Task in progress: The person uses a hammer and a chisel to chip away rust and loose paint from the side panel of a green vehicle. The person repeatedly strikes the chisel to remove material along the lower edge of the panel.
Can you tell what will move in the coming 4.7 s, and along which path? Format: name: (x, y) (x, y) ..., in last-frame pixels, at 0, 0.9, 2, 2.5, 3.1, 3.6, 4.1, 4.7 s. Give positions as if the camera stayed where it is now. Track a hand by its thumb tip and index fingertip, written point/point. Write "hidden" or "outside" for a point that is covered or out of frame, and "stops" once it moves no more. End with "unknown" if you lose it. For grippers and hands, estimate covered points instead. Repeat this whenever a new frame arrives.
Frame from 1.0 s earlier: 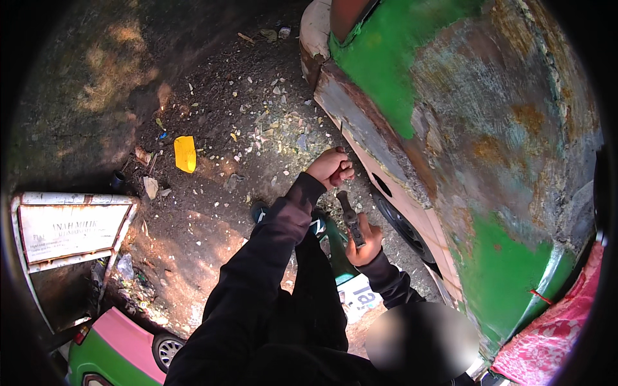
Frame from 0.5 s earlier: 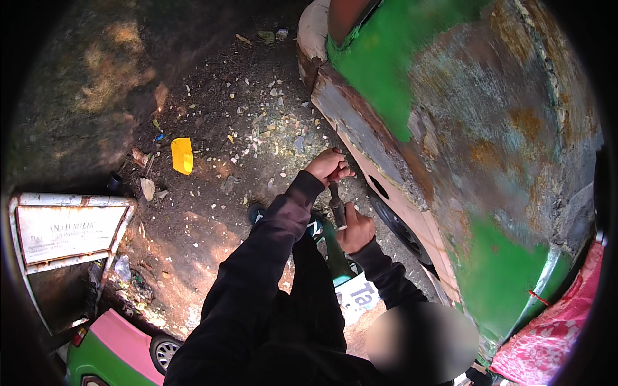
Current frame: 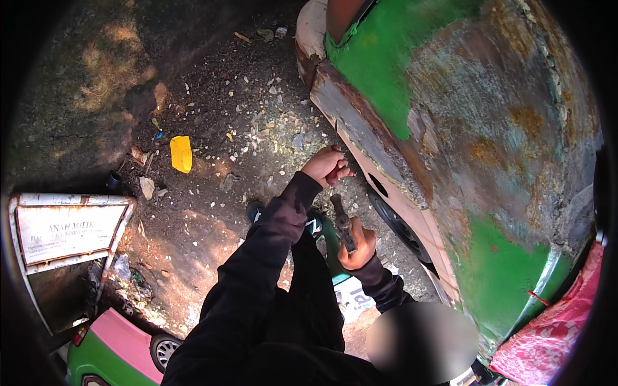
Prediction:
small dark hammer: (343, 222) (337, 212) (337, 216) (341, 227) (341, 215) (339, 219) (337, 221) (343, 196)
right hand: (344, 235)/(347, 229) (335, 229)/(342, 218) (338, 234)/(344, 221) (340, 233)/(346, 225) (339, 237)/(348, 220) (339, 236)/(345, 223) (336, 239)/(343, 225) (342, 211)/(348, 205)

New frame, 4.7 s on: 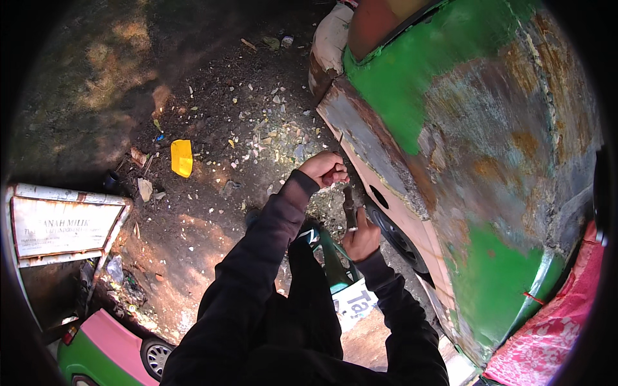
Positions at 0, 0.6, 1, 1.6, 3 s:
small dark hammer: (349, 207) (338, 217) (324, 204) (342, 148) (350, 280)
thin metal chisel: (339, 157) (336, 153) (329, 150) (326, 128) (291, 217)
left hand: (343, 162)/(335, 164) (342, 153)/(334, 157) (335, 146)/(322, 149) (331, 124)/(318, 126) (298, 223)/(298, 223)
right hand: (347, 221)/(353, 215) (341, 239)/(347, 223) (334, 226)/(336, 213) (344, 167)/(346, 154) (343, 287)/(351, 279)

